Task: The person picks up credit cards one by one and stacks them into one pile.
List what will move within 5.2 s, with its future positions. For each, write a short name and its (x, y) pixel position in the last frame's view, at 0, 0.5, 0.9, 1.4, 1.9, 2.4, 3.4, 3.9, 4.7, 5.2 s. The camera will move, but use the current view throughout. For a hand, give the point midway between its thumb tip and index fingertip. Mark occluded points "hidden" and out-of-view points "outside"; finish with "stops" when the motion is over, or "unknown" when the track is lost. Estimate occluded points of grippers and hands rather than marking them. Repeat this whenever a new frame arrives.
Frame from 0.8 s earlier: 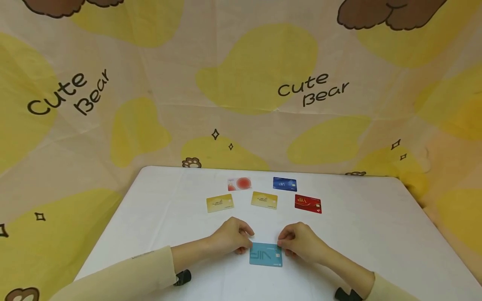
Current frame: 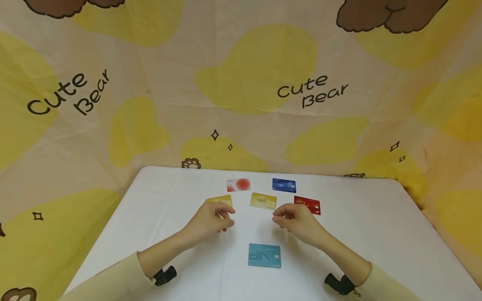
left hand: (231, 219) (212, 208) (199, 200) (191, 197) (190, 193) (198, 195) (205, 205) (205, 206) (205, 207) (203, 202)
right hand: (270, 219) (257, 211) (248, 203) (241, 199) (233, 194) (228, 193) (225, 201) stops

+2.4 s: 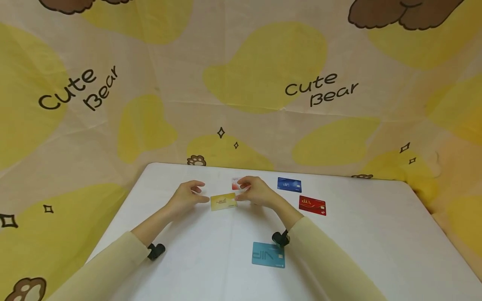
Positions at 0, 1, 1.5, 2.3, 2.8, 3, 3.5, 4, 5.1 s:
gold card: (223, 201) (223, 201) (224, 200) (224, 201) (223, 201) (224, 200) (227, 198) (232, 201) (250, 215)
left hand: (203, 193) (210, 203) (210, 204) (210, 204) (208, 200) (209, 198) (210, 196) (215, 199) (234, 210)
right hand: (233, 191) (230, 199) (229, 201) (231, 201) (232, 198) (232, 197) (235, 195) (240, 197) (260, 211)

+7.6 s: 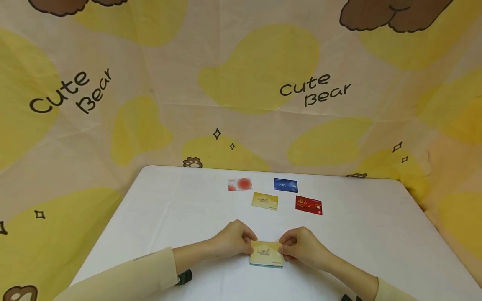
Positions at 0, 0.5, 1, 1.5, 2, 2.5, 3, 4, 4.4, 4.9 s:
left hand: (252, 249) (251, 251) (250, 251) (250, 251) (252, 250) (253, 224) (250, 206) (250, 192) (252, 195) (253, 199)
right hand: (276, 251) (276, 252) (275, 253) (275, 252) (275, 252) (280, 234) (281, 219) (273, 199) stops

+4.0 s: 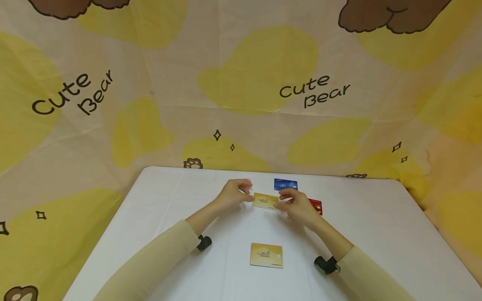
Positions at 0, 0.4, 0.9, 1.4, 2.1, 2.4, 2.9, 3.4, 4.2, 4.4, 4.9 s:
left hand: (250, 192) (253, 196) (253, 200) (253, 201) (253, 202) (252, 201) (253, 201) (253, 201) (253, 202) stops

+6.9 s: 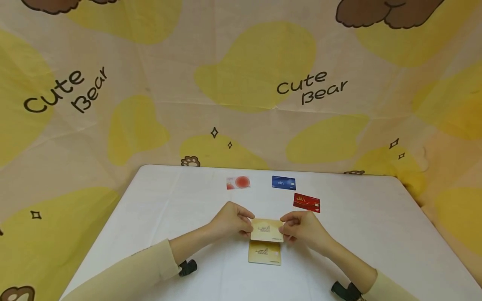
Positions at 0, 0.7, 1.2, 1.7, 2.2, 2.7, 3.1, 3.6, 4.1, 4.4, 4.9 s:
gold card: (267, 230) (265, 245) (265, 250) stops
left hand: (251, 226) (250, 241) (249, 246) (248, 247) (248, 247) (249, 248) (249, 248) (249, 247) (253, 220) (261, 208) (278, 196)
right hand: (277, 227) (274, 243) (274, 247) (274, 250) (274, 250) (274, 251) (274, 250) (275, 250) (283, 232) (290, 224) (300, 207)

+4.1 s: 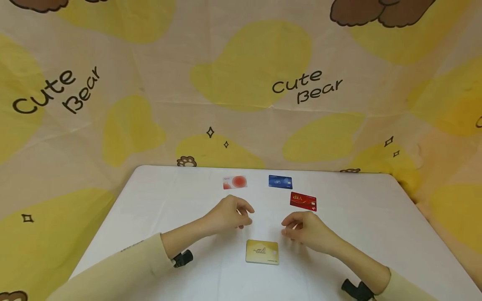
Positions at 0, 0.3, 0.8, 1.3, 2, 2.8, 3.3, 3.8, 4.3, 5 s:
left hand: (250, 220) (258, 208) (274, 196) (283, 187) (293, 187) (294, 194) stops
right hand: (280, 232) (286, 223) (297, 206) (310, 193) (314, 192) (313, 199) (310, 201) (311, 204) (311, 204) (314, 199)

